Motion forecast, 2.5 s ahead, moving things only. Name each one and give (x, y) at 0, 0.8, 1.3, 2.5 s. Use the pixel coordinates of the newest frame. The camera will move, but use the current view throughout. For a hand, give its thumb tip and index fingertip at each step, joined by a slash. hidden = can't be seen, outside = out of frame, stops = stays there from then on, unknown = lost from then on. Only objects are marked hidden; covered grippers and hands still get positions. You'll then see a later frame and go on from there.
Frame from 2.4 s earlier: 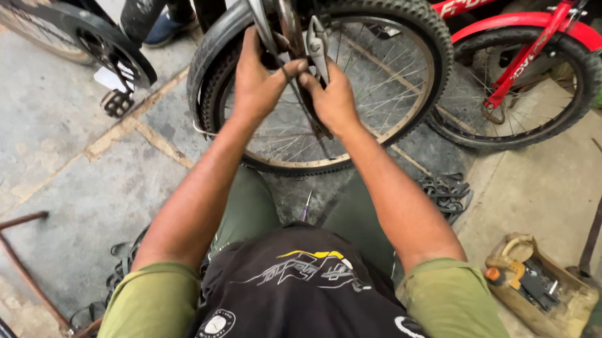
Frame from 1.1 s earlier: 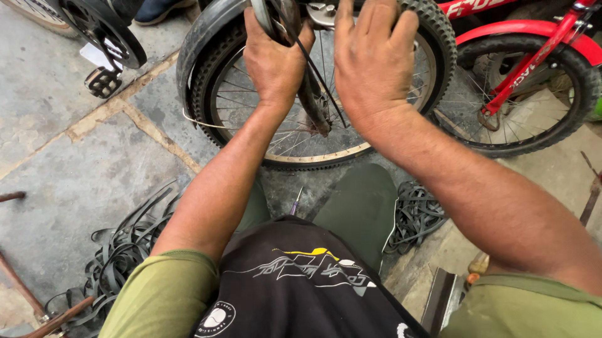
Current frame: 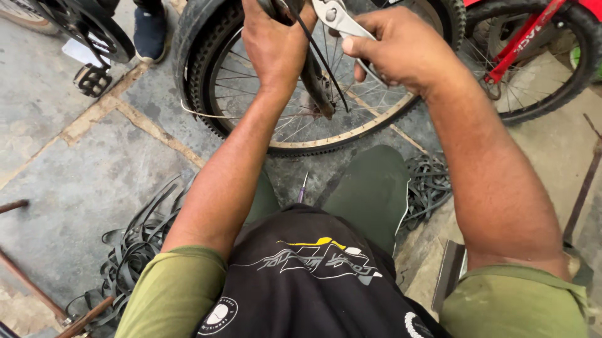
silver slip-joint pliers: (346, 26) (337, 19) (324, 52) (370, 32)
black bicycle's wheel with fork and mudguard: (318, 75) (316, 74) (307, 90) (300, 82)
left hand: outside (306, 10)/outside (302, 19)/(275, 18) (321, 29)/(296, 15)
right hand: (348, 45)/(340, 36) (339, 38)/(339, 47) (321, 74)/(331, 85) (337, 60)/(345, 41)

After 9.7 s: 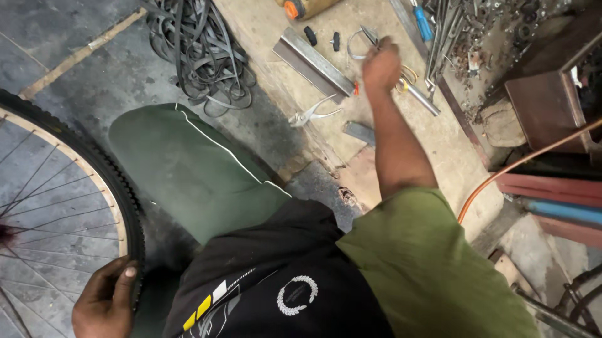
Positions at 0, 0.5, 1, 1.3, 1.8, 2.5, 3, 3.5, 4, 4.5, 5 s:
metal-handled hammer: (416, 93) (416, 93) (416, 93) (401, 70) (105, 192) outside outside outside outside outside outside
brass-handled scissors: (380, 49) (381, 33) (402, 14) (372, 21) stops
black bicycle's wheel with fork and mudguard: (47, 225) (51, 222) (52, 224) (35, 226) outside outside outside outside outside outside outside
left hand: (132, 271)/(126, 262) (132, 259)/(127, 252) (127, 261)/(121, 255) (133, 266)/(134, 257) (139, 265)/(114, 227) outside outside outside outside outside outside
right hand: (369, 46)/(379, 45) (379, 31)/(386, 21) (403, 47)/(409, 37) (395, 67)/(401, 53) (180, 165)/(167, 141) outside unknown

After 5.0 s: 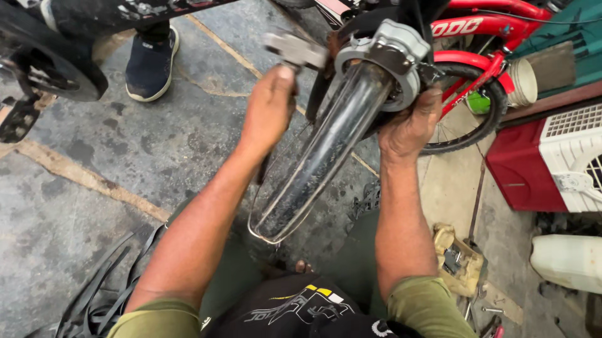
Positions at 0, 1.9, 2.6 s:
metal-handled hammer: (289, 69) (361, 258) (361, 258)
black bicycle's wheel with fork and mudguard: (325, 141) (335, 147) (341, 143)
left hand: (286, 69)/(293, 88) (395, 106)/(386, 89) (383, 117)/(382, 77)
right hand: (438, 95)/(422, 66) (397, 90)/(384, 89) (419, 98)/(404, 74)

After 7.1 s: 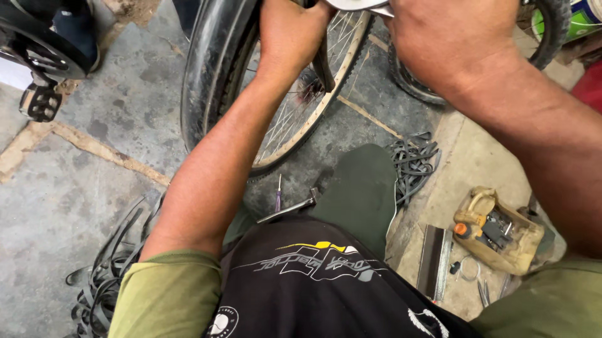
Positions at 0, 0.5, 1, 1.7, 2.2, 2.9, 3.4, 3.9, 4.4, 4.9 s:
silver slip-joint pliers: (369, 5) (362, 17) outside outside outside outside (387, 25) (372, 20) (384, 40) (382, 12)
black bicycle's wheel with fork and mudguard: (282, 80) (278, 80) (282, 69) (294, 66) (302, 63) (311, 60) (316, 38) (317, 33) (324, 28) (338, 26)
right hand: (414, 10)/(412, 11) (404, 32)/(414, 31) (417, 15)/outside outside outside (428, 1)/(438, 10) (385, 52)/outside (365, 44)/outside (386, 63)/(361, 51) (384, 24)/(354, 44)

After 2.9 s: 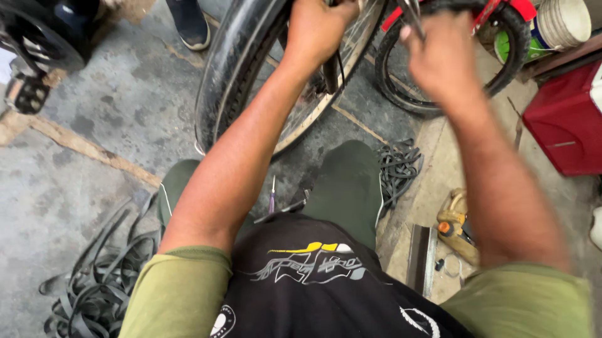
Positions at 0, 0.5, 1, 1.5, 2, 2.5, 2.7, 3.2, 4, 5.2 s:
silver slip-joint pliers: (412, 17) (365, 47) (351, 42) (363, 62) (361, 36) (350, 34) (346, 31) (349, 28) outside outside
black bicycle's wheel with fork and mudguard: (293, 75) (299, 56) (299, 51) (306, 47) (320, 47) (325, 45) (325, 47) (327, 47) (322, 49) (298, 53)
left hand: (356, 5)/(346, 7) (377, 29)/outside (373, 22)/outside (366, 31)/(355, 7) (364, 17)/(358, 8) (365, 9)/outside outside outside outside (351, 14)/(350, 11)
right hand: (402, 29)/(411, 37) (363, 72)/(380, 22) (345, 64)/(371, 19) (365, 83)/(341, 71) (362, 47)/(335, 63) (359, 41)/(349, 68) (353, 42)/(344, 69) (354, 41)/(343, 64) outside outside

